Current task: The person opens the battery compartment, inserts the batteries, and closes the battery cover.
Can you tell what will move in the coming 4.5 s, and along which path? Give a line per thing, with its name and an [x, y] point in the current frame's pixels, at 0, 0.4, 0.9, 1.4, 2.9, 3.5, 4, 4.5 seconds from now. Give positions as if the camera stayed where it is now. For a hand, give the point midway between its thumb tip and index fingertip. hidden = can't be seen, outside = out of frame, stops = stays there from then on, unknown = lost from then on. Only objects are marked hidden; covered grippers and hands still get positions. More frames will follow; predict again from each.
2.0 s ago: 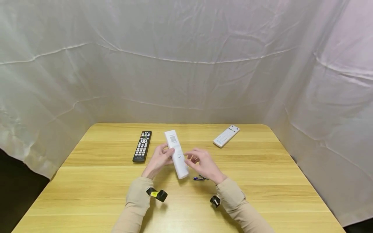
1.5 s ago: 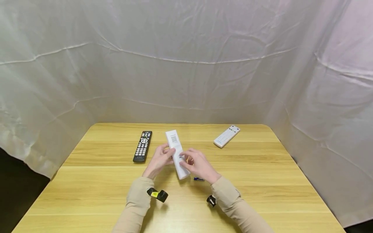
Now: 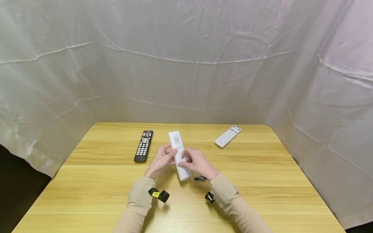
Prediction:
white battery cover: [184, 168] [184, 169] [184, 169] [184, 169] [186, 166] [189, 165] [198, 163] [207, 161]
right hand: [182, 162] [182, 162] [183, 163] [183, 163] [186, 163] [188, 160] [197, 158] [207, 156]

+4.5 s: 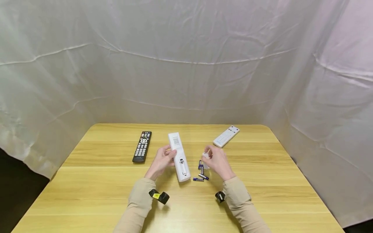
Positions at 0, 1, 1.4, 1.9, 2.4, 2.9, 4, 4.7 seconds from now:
white battery cover: [206, 161] [220, 163] [221, 166] [222, 168] [222, 168] [223, 169] hidden hidden
right hand: [205, 156] [220, 159] [221, 161] [222, 163] [222, 163] [221, 161] [207, 177] [208, 178]

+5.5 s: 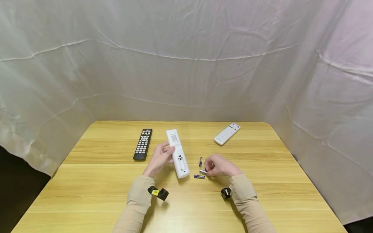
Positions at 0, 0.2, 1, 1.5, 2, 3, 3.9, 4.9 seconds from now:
blue and silver battery: [203, 172] [203, 171] [202, 162] [199, 157] [192, 153] [184, 160] stops
right hand: [210, 173] [210, 172] [204, 165] [201, 162] [195, 155] [186, 164] [186, 167] [189, 168]

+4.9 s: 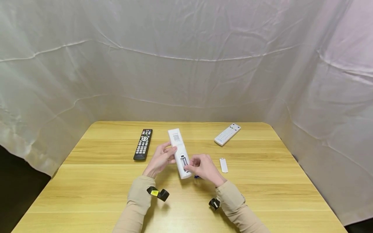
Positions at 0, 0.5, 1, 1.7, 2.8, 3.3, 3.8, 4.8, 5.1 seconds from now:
right hand: [189, 168] [189, 169] [189, 169] [193, 164] [198, 176] [198, 178] [198, 178] [195, 174] [196, 172]

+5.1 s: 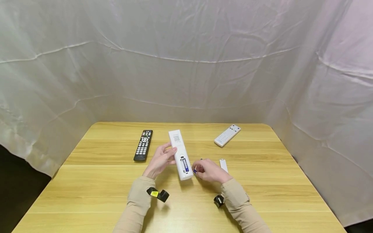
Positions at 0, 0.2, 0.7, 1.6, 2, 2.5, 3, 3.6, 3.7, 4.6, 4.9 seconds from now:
blue and silver battery: [195, 171] [195, 167] [195, 160] [190, 157] [186, 162] [184, 166] [185, 166] [185, 167] [185, 167] hidden hidden
right hand: [196, 173] [195, 169] [195, 160] [192, 155] [187, 158] [184, 163] stops

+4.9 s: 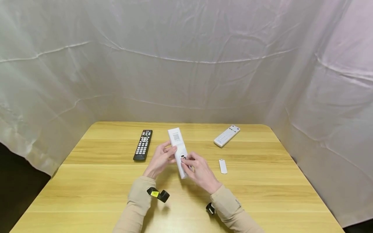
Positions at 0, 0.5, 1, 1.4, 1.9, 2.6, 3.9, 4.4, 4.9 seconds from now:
white battery cover: [223, 166] [223, 166] [223, 166] [223, 166] [223, 167] [220, 161] [200, 152] [192, 154] [187, 159]
right hand: [183, 163] [184, 162] [208, 154] [220, 158] [221, 163] [219, 156] [201, 148] [191, 152] [186, 156]

